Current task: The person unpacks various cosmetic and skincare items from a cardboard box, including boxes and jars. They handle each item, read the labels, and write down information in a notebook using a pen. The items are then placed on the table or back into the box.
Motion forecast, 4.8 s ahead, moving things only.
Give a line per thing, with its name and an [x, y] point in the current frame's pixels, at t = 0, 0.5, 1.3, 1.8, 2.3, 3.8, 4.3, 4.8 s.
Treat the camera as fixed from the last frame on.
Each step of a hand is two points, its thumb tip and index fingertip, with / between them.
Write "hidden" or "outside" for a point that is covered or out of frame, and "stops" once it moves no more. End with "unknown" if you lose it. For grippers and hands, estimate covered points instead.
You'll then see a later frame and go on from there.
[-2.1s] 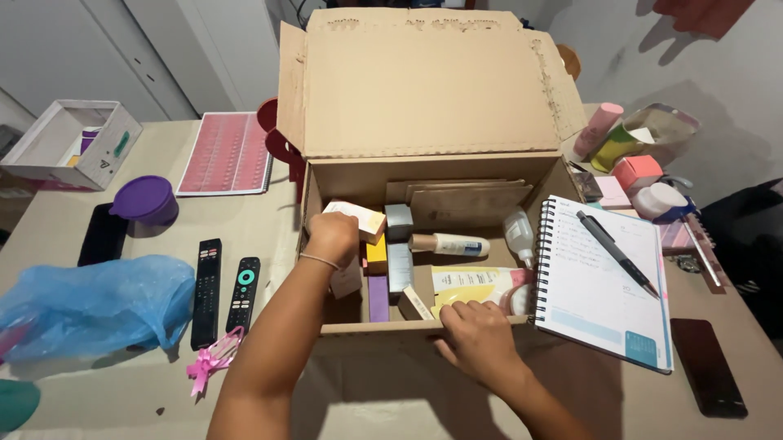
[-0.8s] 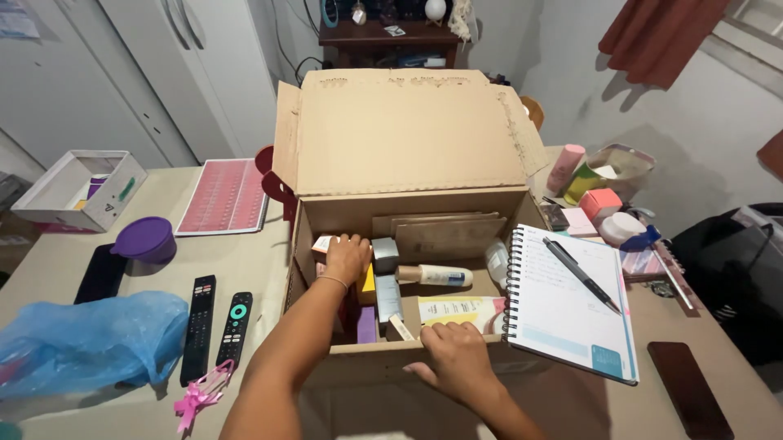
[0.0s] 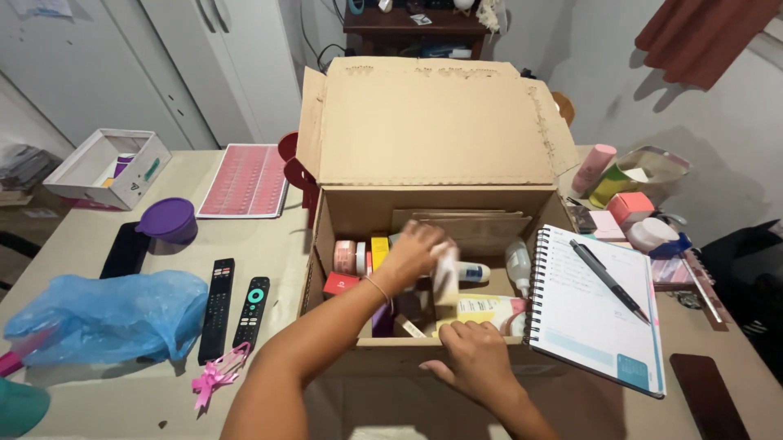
white and peach carton: [445, 274] [472, 294] stops
pink jar with white lid: [350, 257] [344, 248] [386, 204] [459, 239] [476, 243] [469, 253] [480, 244] [474, 251]
left hand: [430, 262]/[453, 245] [363, 246]/[365, 245] [387, 231]/[376, 180] [446, 229]/[451, 201] [448, 223]/[443, 207] [455, 239]/[456, 239] [467, 279]/[453, 224] [454, 270]/[450, 219]
right hand: [423, 366]/[451, 345] [416, 367]/[446, 344] [415, 363]/[448, 334] [433, 279]/[465, 239] [482, 264]/[500, 244] [447, 276]/[505, 239] [480, 263]/[518, 235] [454, 273]/[511, 240]

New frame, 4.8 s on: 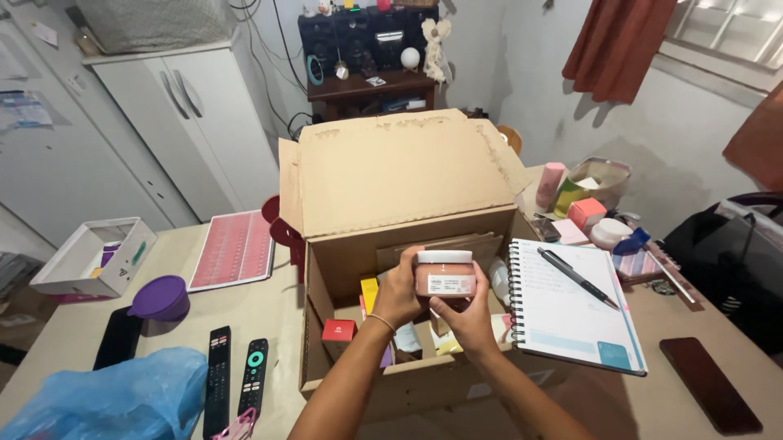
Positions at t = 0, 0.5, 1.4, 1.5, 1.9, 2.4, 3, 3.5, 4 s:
pink jar with white lid: [445, 274] [444, 275] [444, 277] [444, 275] [444, 277] [559, 240] [638, 291] [618, 298] [618, 298]
black and grey pen: [577, 277] [577, 277] [577, 277] [577, 277] [577, 277] [577, 277] [577, 277] [577, 277] [563, 268]
left hand: [433, 296]/[421, 250] [429, 296]/[420, 250] [426, 296]/[419, 252] [425, 294]/[420, 251] [426, 282]/[417, 249] [441, 282]/[415, 250] [503, 278]/[491, 268] [510, 287]/[498, 275] [527, 302]/[518, 291]
right hand: [432, 298]/[479, 260] [431, 300]/[476, 259] [428, 305]/[474, 262] [428, 305]/[474, 261] [417, 307]/[471, 257] [519, 271]/[589, 207] [620, 304]/[649, 267] [652, 262]/[628, 268] [575, 284]/[586, 283]

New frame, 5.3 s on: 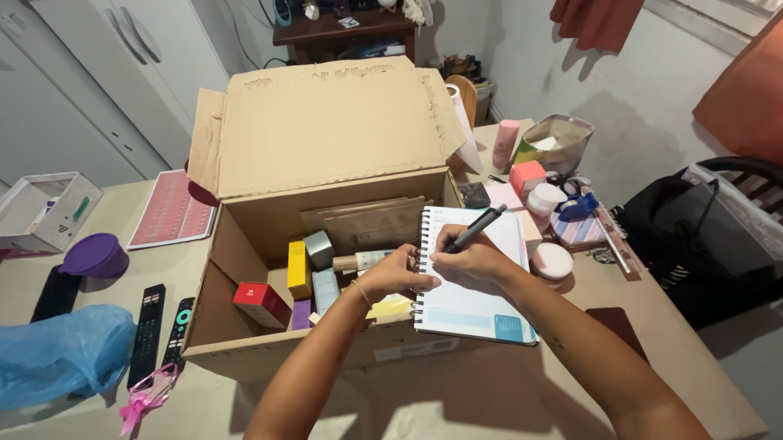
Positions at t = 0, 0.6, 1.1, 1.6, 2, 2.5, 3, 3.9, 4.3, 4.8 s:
black and grey pen: [472, 231] [475, 230] [472, 231] [478, 231] [477, 230] [480, 230] [482, 230] [480, 227] [479, 226] [494, 236]
right hand: [432, 262]/[436, 256] [432, 267]/[437, 260] [434, 263]/[439, 256] [438, 261]/[445, 253] [438, 261]/[444, 253] [439, 261]/[446, 255] [441, 258]/[447, 254] [444, 259]/[450, 255] [443, 261]/[448, 256] [452, 257]/[455, 245]

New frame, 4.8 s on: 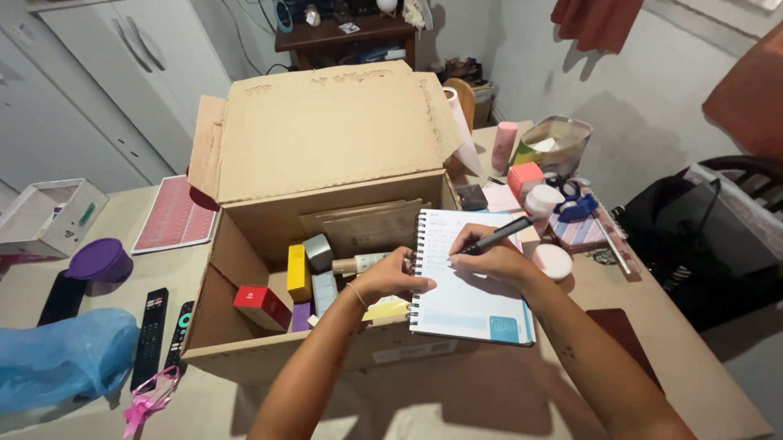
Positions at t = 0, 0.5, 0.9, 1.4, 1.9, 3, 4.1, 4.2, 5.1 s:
pink jar with white lid: hidden hidden hidden hidden [438, 303] [416, 342] [428, 303] [417, 258] [382, 212]
spiral notebook: [472, 276] [470, 275] [471, 275] [530, 291] [544, 370] [539, 359] stops
black and grey pen: [494, 237] [485, 203] [551, 360] stops
yellow, white and pink pouch: [388, 312] [388, 312] [388, 312] [388, 312] [388, 312] [399, 278] [396, 309] [403, 302] [403, 302]
left hand: [434, 284]/[421, 262] [432, 283]/[419, 260] [433, 284]/[420, 261] [465, 289]/[462, 259] [408, 270]/[404, 249] [389, 337]/[408, 300] [396, 303]/[382, 268] [401, 280]/[376, 229] [398, 237]/[363, 208]
right hand: [449, 258]/[453, 246] [483, 235]/[494, 214] [492, 273]/[535, 241] [562, 315]/[585, 287] [568, 394]/[598, 367] [425, 336]/[427, 326] [444, 306]/[413, 280] [421, 288]/[402, 250] [400, 196]/[385, 208]

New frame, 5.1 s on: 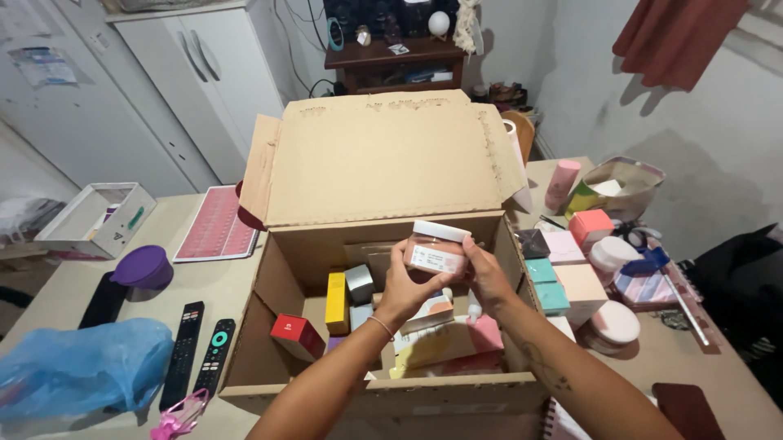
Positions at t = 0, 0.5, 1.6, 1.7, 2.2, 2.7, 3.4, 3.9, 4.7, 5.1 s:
pink jar with white lid: [438, 249] [437, 248] [644, 302] [634, 307] [625, 308] stops
spiral notebook: [575, 424] [575, 424] [575, 424] [575, 424] [575, 424] outside [599, 313] [522, 295] stops
black and grey pen: [606, 427] [606, 427] [606, 427] [606, 427] [606, 427] [599, 432] [749, 304] [564, 241] [534, 252] [536, 250]
left hand: [454, 279]/[415, 241] [455, 276]/[413, 242] [452, 302]/[439, 256] [448, 302]/[435, 257] [457, 295]/[444, 258] outside [545, 322]/[533, 312] [482, 297]/[474, 295] [490, 304]/[473, 298] [492, 299]/[480, 297]
right hand: [459, 235]/[439, 245] [457, 231]/[439, 248] [639, 322]/[660, 270] [626, 328]/[641, 283] [622, 356]/[651, 325] outside [738, 343]/[730, 329] [509, 276]/[517, 265] [496, 277]/[499, 269] [493, 285]/[495, 277]

